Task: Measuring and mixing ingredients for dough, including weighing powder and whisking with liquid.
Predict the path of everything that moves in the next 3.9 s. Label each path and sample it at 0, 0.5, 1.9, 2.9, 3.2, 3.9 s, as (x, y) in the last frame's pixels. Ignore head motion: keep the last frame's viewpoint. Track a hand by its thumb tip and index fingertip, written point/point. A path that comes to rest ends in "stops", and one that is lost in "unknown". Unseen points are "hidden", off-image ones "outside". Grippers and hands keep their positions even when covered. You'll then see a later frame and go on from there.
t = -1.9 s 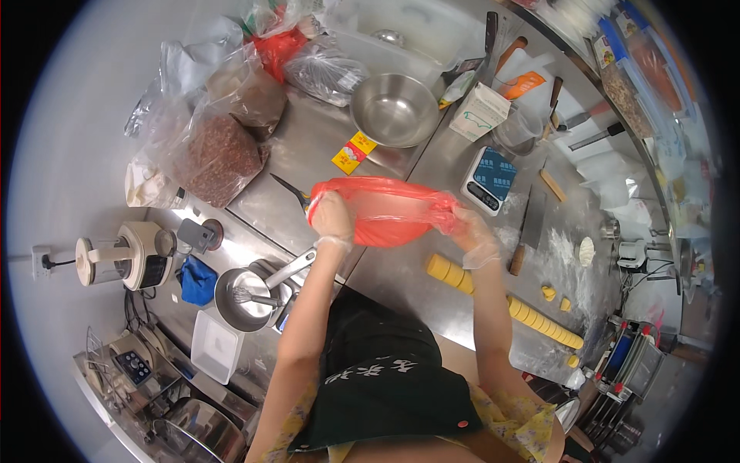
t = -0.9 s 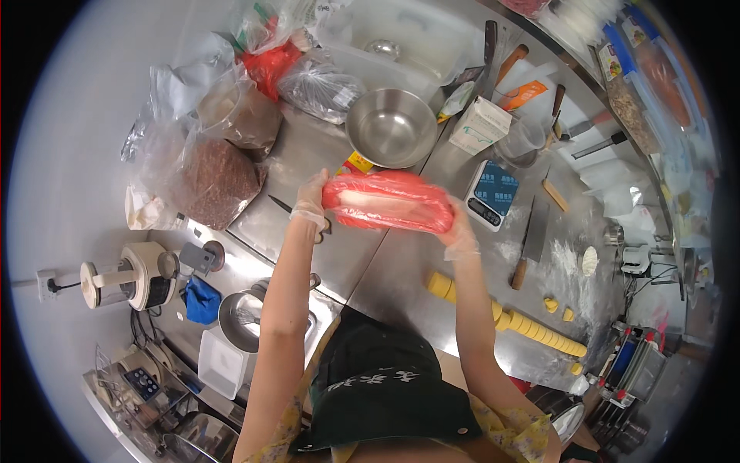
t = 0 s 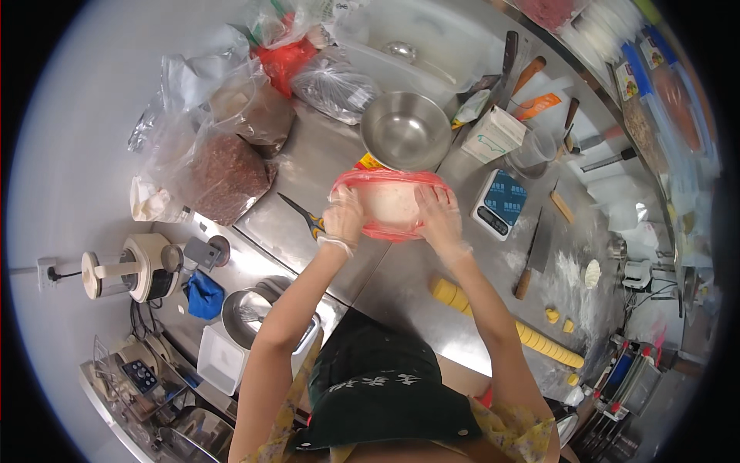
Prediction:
red plastic bag of sugar: (391, 205) (392, 199) (394, 231) (402, 207) (399, 204) (376, 225)
small steel bowl: (399, 52) (399, 52) (402, 39) (385, 200) (401, 196) (404, 183)
left hand: (359, 207)/(347, 189) (342, 178)/(335, 178) (316, 222)/(296, 191) (364, 199)/(365, 191) (360, 194)/(359, 187) (360, 341)/(354, 333)
right hand: (422, 224)/(422, 187) (446, 186)/(444, 185) (421, 47)/(423, 48) (404, 208)/(411, 184) (418, 203)/(424, 191) (419, 197)/(412, 190)

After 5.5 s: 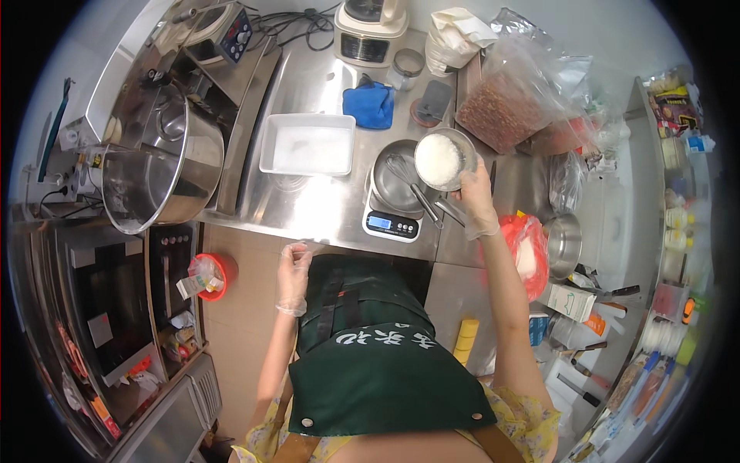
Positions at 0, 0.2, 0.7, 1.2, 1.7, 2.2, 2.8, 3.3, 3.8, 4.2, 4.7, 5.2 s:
small steel bowl: (445, 159) (431, 165) (423, 169) (423, 169) (432, 167) (422, 173) (422, 173) (429, 171) (416, 175) (422, 172) (429, 170) (415, 177)
right hand: (463, 174)/(462, 153) (452, 178)/(457, 154) (440, 183)/(452, 154) (439, 184)/(453, 156) (450, 182)/(461, 159) (438, 189)/(452, 160) (440, 188)/(451, 159) (444, 186)/(459, 161) (431, 190)/(443, 161) (440, 186)/(454, 160) (445, 187)/(460, 162) (426, 194)/(436, 165)

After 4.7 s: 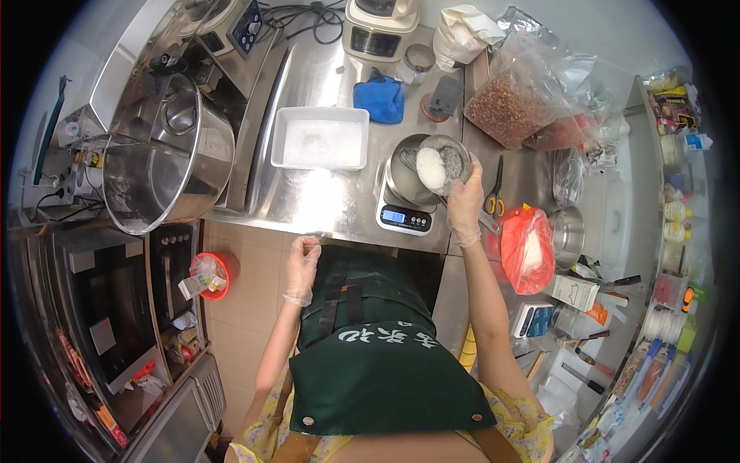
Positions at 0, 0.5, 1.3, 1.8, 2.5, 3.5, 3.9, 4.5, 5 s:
small steel bowl: (443, 164) (430, 171) (442, 163) (445, 156) (515, 184) (524, 251) (538, 251) (460, 157) (450, 150)
left hand: (317, 249)/(315, 245) (317, 248)/(314, 244) (318, 247)/(315, 243) (318, 247)/(316, 243) (329, 244)/(327, 241) (336, 244)/(335, 242) (341, 242)/(339, 240) (327, 254)/(325, 250) (325, 255)/(323, 252)
right hand: (459, 181)/(472, 157) (441, 188)/(451, 159) (460, 179)/(473, 153) (463, 164)/(472, 141) (516, 206)/(514, 195) (524, 262)/(525, 259) (534, 263)/(535, 254) (476, 171)/(485, 149) (470, 165)/(478, 136)

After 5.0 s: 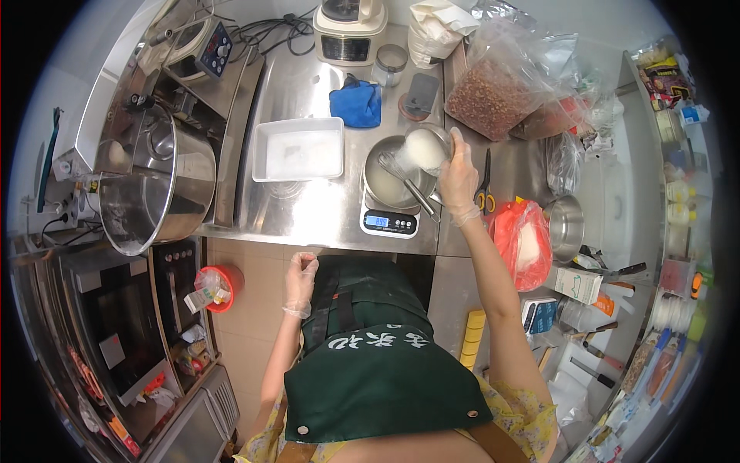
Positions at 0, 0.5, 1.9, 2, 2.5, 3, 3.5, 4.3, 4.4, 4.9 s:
left hand: (315, 263)/(313, 260) (314, 262)/(312, 260) (401, 167)/(422, 154) (405, 168)/(425, 156) (400, 172)/(420, 160) (397, 166)/(418, 148) (393, 170)/(414, 157) (399, 173)/(422, 155) (399, 173)/(419, 159) (400, 164)/(401, 158)

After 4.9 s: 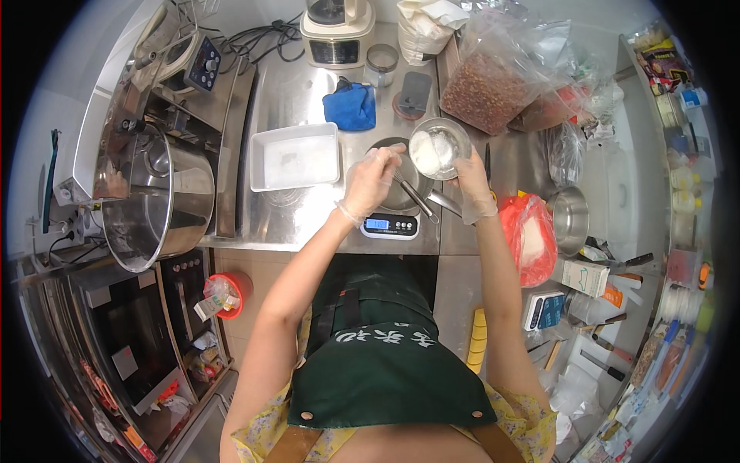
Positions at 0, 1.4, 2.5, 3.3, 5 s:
small steel bowl: (439, 148) (536, 236) stops
metal whisk: (406, 185) (406, 185) (400, 205) (403, 194) (407, 180)
left hand: (395, 167)/(395, 161) (381, 187)/(398, 166) (368, 206)/(374, 193) (371, 184)/(376, 174) (384, 257)/(396, 244)
right hand: (454, 161)/(452, 141) (500, 217)/(508, 204) (417, 215)/(413, 201) (409, 214)/(410, 203) (566, 457)/(571, 460)

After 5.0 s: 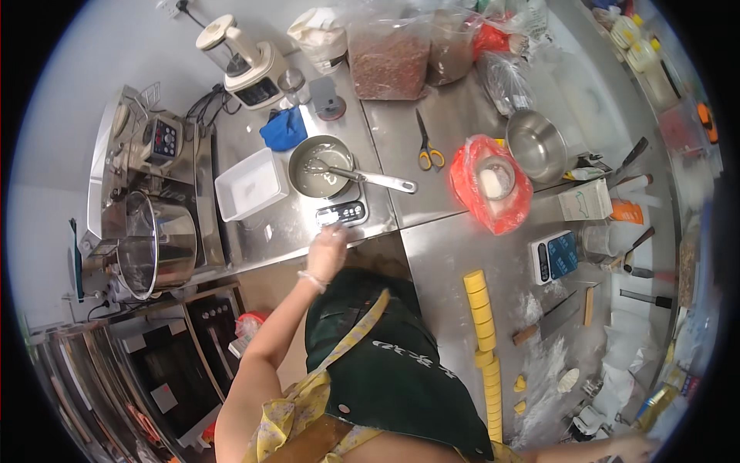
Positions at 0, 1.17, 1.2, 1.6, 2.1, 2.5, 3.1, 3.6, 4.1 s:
gold and blue foil packet: hidden (371, 217) (372, 217) (359, 213) stops
left hand: (342, 246)/(346, 231) (369, 226)/(385, 217) (368, 225)/(384, 218) (360, 225)/(384, 219) (361, 225)/(387, 223) (361, 227)/(386, 222) (360, 227)/(383, 221) (354, 223)/(387, 225) (352, 226)/(383, 222)
right hand: (640, 425)/(647, 426) (368, 195)/(377, 196) (367, 193)/(376, 197) (350, 185)/(360, 191) (345, 185)/(355, 189) stops

